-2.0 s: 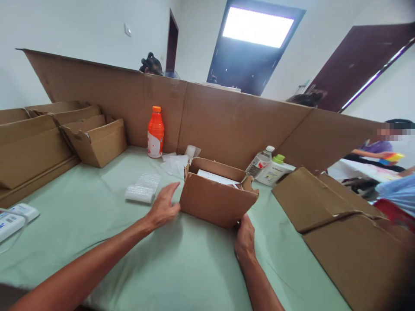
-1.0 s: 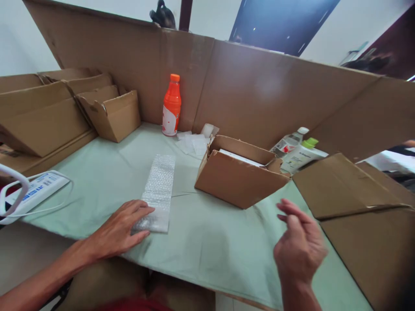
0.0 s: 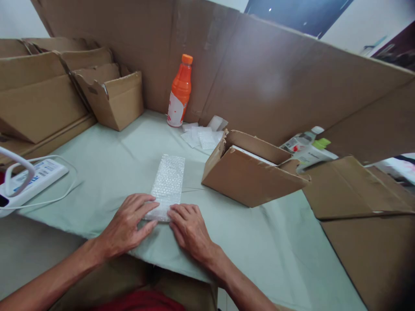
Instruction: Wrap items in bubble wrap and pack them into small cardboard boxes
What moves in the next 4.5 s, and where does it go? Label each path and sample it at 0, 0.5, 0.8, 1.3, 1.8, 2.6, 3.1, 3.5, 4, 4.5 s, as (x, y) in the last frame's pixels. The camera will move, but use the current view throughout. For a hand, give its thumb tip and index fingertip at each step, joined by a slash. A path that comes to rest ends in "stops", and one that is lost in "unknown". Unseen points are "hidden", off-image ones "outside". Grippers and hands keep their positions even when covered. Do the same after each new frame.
cardboard box with white carton inside: (250, 171) (250, 171) (250, 171) (250, 171) (250, 171) (250, 171) (254, 177) (252, 178) (248, 180) (248, 178)
bubble wrap strip: (167, 188) (169, 205) (169, 216) (169, 215) (169, 209) (199, 222) (296, 144) (240, 147) (231, 154) (232, 150)
left hand: (152, 216)/(159, 206) (156, 219)/(162, 208) (150, 225)/(161, 213) (154, 225)/(164, 210) (154, 214)/(149, 190) (198, 213)/(193, 192) (216, 188)/(216, 164) stops
right hand: (172, 226)/(166, 217) (175, 238)/(169, 224) (180, 240)/(175, 225) (176, 234)/(171, 220) (180, 223)/(175, 210) (218, 227)/(214, 224) (304, 154)/(300, 148) (249, 143)/(246, 147) (228, 145)/(228, 146) (243, 140)/(240, 141)

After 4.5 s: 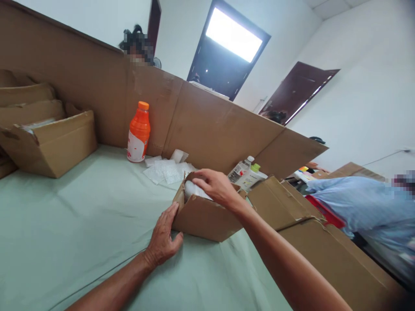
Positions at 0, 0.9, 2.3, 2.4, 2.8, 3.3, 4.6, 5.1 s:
cardboard box with white carton inside: (207, 213) (184, 213) (26, 209) (24, 209) (9, 203) outside outside outside
bubble wrap strip: (190, 188) outside stops
left hand: (178, 232)/(179, 204) (149, 256)/(142, 217) outside outside outside outside outside outside
right hand: (197, 180)/(195, 178) (196, 227)/(197, 219) (103, 248)/(105, 225) (101, 233)/(108, 210) (67, 241)/(83, 223) (48, 243)/(51, 238) (26, 265)/(12, 254) (71, 195)/(85, 173)

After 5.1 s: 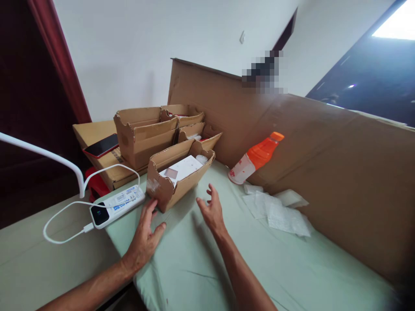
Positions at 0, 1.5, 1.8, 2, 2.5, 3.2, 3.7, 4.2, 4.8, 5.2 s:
cardboard box with white carton inside: (179, 175) (165, 169) (162, 165) stops
white power bank with cable: (118, 206) (123, 206) (126, 205) (125, 206) (128, 203) (124, 204) (125, 205) (131, 201) (128, 201) (117, 208)
left hand: (162, 220)/(156, 200) (118, 212)/(122, 190) (119, 212)/(125, 191) (120, 211)/(126, 190) (124, 209)/(128, 187) (121, 211)/(123, 188) (123, 210)/(126, 188) (140, 199)/(141, 188) (150, 194)/(150, 188) (152, 204)/(153, 193)
right hand: (198, 198)/(206, 184) (177, 185)/(190, 169) (176, 181)/(185, 169) (177, 187)/(183, 175) (179, 190)/(181, 179) (178, 189)/(176, 185) (179, 189)/(175, 186) (175, 193)/(175, 178) stops

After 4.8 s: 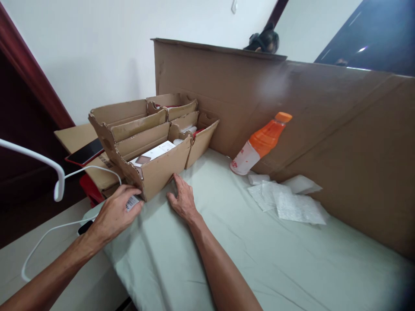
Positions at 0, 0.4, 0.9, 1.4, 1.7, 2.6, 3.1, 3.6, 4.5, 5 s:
white power bank with cable: (120, 209) (115, 218) stops
cardboard box with purple-edged tissue packs: hidden hidden hidden hidden hidden hidden outside outside (299, 256) (295, 251)
left hand: (142, 200)/(142, 193) (145, 211)/(147, 198) (159, 230)/(163, 216) (228, 256)/(232, 241) (249, 265)/(248, 251) (247, 262)/(247, 250) (248, 257)/(246, 235) (260, 274)/(257, 258) (244, 249)/(229, 232) unknown
right hand: (170, 194)/(173, 174) (172, 193)/(174, 176) (165, 217)/(166, 200) outside outside unknown

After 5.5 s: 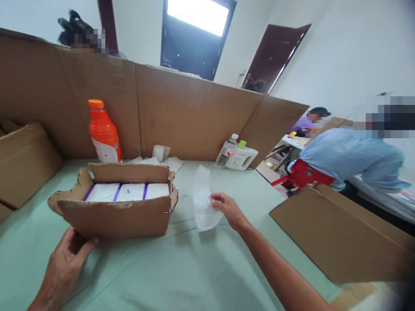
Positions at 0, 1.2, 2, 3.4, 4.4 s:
cardboard box with purple-edged tissue packs: (118, 204) (122, 211) stops
bubble wrap sheet: (204, 200) (200, 220) outside outside (169, 309)
left hand: (97, 233)/(92, 225) (83, 237)/(78, 219) outside/(156, 281) outside/(133, 292) (86, 281)/(86, 260)
right hand: (212, 198)/(211, 197) (212, 241)/(201, 237) outside outside (178, 295)/(174, 291)

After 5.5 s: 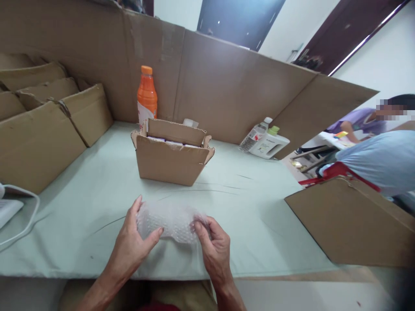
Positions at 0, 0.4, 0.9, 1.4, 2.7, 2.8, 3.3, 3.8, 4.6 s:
cardboard box with purple-edged tissue packs: (171, 155) (171, 155) (171, 155) (171, 155) (162, 155) (150, 153) (111, 123) (114, 117) (114, 117)
bubble wrap sheet: (170, 220) (172, 224) (186, 129) (175, 147) (115, 106) stops
left hand: (157, 223)/(139, 198) (146, 217)/(141, 200) (141, 116)/(155, 116) unknown
right hand: (197, 222)/(192, 222) (201, 221)/(204, 207) (220, 134)/(212, 130) (201, 153)/(198, 156) (182, 163)/(185, 161) (172, 157)/(175, 152) (134, 162)/(133, 148) (139, 159)/(134, 149) (193, 212)/(189, 203)

